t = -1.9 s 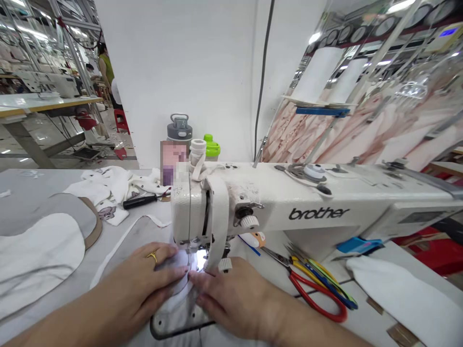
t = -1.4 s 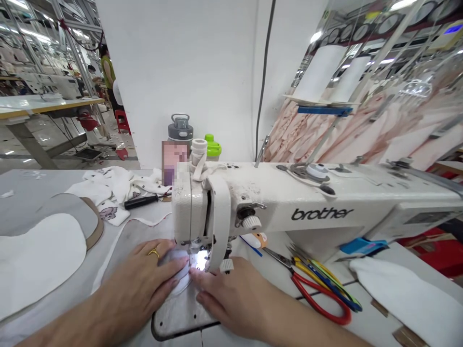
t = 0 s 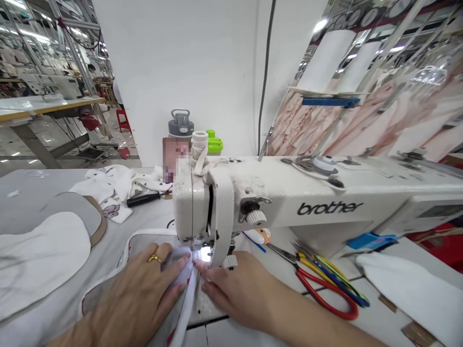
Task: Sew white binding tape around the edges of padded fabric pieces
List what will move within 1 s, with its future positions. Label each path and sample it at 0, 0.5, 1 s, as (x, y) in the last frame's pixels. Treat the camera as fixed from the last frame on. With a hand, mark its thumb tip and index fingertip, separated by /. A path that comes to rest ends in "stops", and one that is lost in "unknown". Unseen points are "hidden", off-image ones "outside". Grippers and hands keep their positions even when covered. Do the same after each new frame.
grey translucent sewing template: (141, 280) (149, 283) (155, 288)
white padded fabric piece: (141, 286) (149, 288) (155, 293)
left hand: (176, 276)/(178, 277) (173, 285)/(190, 271) (180, 274)/(183, 272)
right hand: (203, 284)/(196, 264) (204, 285)/(198, 272) (206, 275)/(207, 273)

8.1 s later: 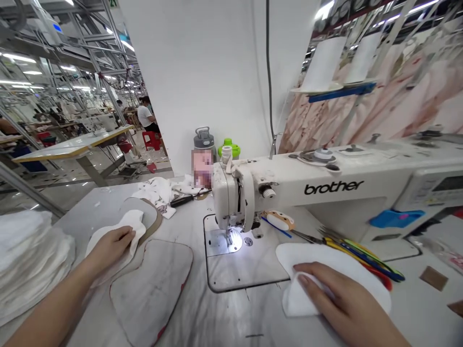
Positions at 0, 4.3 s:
white padded fabric piece: (329, 278) (242, 328)
right hand: (303, 274)/(294, 273) (272, 290)/(250, 283)

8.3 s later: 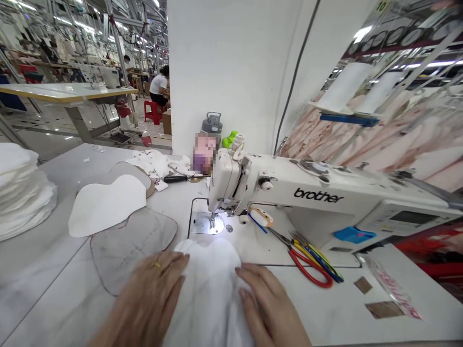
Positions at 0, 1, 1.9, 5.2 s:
grey translucent sewing template: (132, 246) (132, 246) (132, 246) (209, 277)
white padded fabric piece: hidden (210, 269) (207, 275) (209, 280)

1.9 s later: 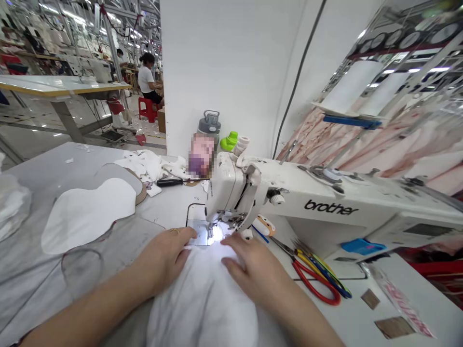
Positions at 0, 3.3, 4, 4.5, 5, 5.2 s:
grey translucent sewing template: (112, 260) (207, 299) (205, 298) (205, 296) (186, 292) (169, 273)
white padded fabric piece: (205, 294) (206, 300) (205, 301) (205, 300) (186, 296) (169, 280)

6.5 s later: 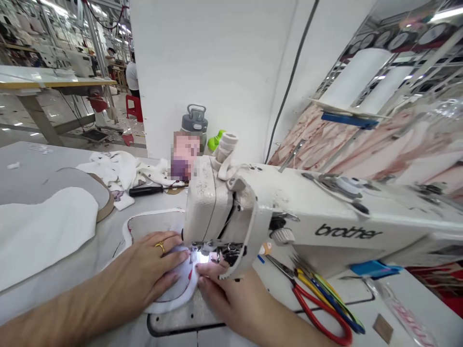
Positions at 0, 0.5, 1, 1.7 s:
grey translucent sewing template: (152, 251) (151, 247) (152, 252) (148, 240)
white padded fabric piece: (152, 258) (151, 255) (152, 258) (148, 247)
left hand: (175, 267)/(188, 259) (173, 265)/(186, 256) (169, 269)/(185, 279) (170, 259)/(187, 260)

